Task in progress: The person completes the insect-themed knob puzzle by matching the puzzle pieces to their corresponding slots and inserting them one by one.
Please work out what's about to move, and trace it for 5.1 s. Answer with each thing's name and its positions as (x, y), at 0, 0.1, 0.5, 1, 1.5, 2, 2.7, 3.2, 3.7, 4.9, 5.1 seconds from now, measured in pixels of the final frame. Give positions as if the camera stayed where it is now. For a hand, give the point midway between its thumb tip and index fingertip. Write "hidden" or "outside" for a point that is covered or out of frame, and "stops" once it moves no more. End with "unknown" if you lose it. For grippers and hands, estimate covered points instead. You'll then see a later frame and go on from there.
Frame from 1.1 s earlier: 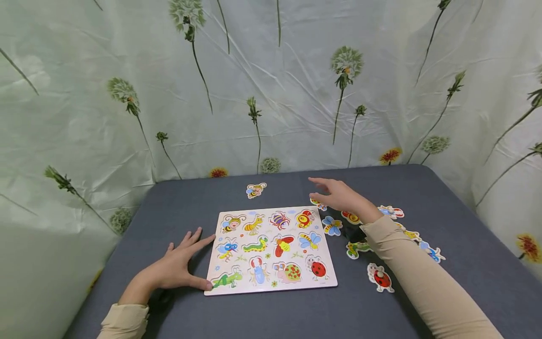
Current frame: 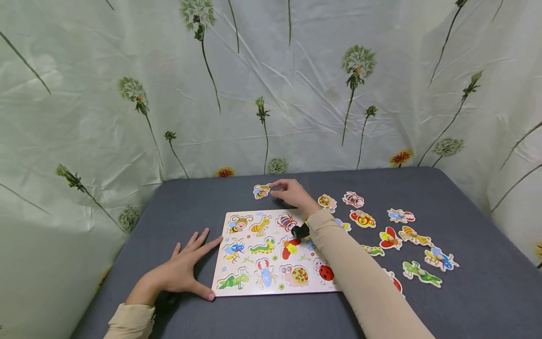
bee puzzle piece with blue wings: (262, 191) (262, 191) (261, 192) (261, 192) (259, 196) (260, 197) (258, 201) (251, 210) (242, 218) (236, 225) (236, 225)
right hand: (268, 191) (265, 191) (259, 192) (258, 191) (258, 195) (258, 195) (256, 198) (249, 209) (240, 218) (233, 227) (233, 227)

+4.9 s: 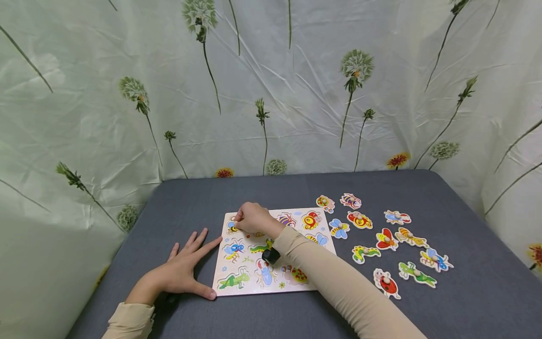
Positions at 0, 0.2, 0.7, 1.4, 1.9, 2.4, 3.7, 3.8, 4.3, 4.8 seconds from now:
right hand: (232, 227) (232, 226) (232, 227) (240, 223) (259, 214) (290, 201) (363, 226) (368, 229) (385, 233) (398, 232)

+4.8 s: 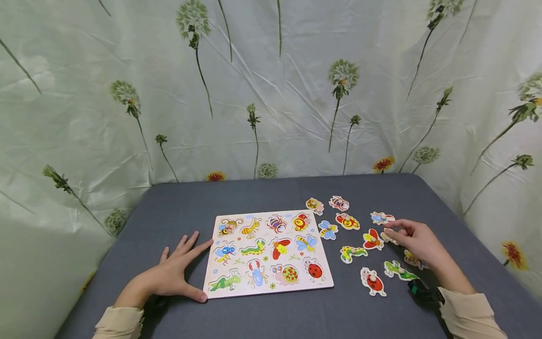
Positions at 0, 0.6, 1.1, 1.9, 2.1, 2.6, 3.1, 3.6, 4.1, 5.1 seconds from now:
orange striped ant puzzle piece: (389, 237) (389, 237) (389, 237) (389, 237) (389, 237) (391, 237) (391, 238) (392, 238) (391, 238) (373, 232)
right hand: (384, 231) (395, 235) (392, 236) (394, 236) (394, 235) (392, 237) (394, 237) (395, 236) (392, 237) (373, 232)

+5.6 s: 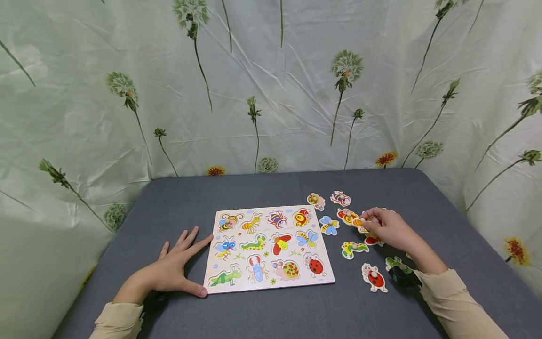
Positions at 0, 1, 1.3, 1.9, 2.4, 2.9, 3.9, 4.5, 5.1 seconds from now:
orange striped ant puzzle piece: (361, 224) (337, 216) (327, 213) (311, 209) (297, 211) (281, 212) (254, 221) (249, 225) (249, 225)
right hand: (359, 223) (335, 215) (326, 212) (310, 208) (294, 209) (278, 210) (250, 220) (245, 225) (246, 227)

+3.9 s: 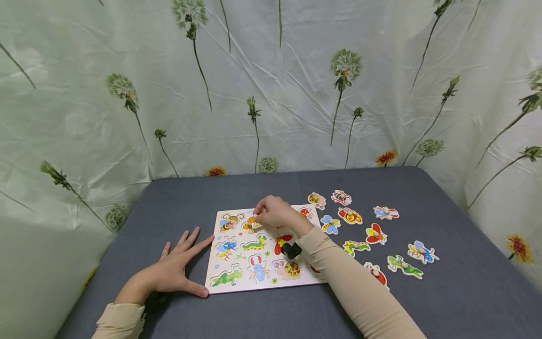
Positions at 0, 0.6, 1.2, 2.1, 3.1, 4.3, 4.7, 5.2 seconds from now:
right hand: (251, 220) (246, 225) (247, 227) (247, 226) (269, 210) (327, 195) (337, 196) (341, 197)

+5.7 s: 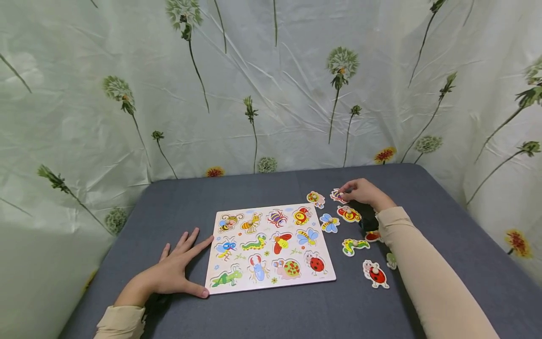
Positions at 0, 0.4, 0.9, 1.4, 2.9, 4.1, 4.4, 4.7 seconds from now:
purple striped spider puzzle piece: (339, 196) (339, 195) (338, 195) (337, 196) (328, 195) (299, 204) (292, 207) (286, 211)
right hand: (340, 196) (339, 197) (340, 197) (340, 197) (328, 196) (299, 205) (292, 209) (286, 212)

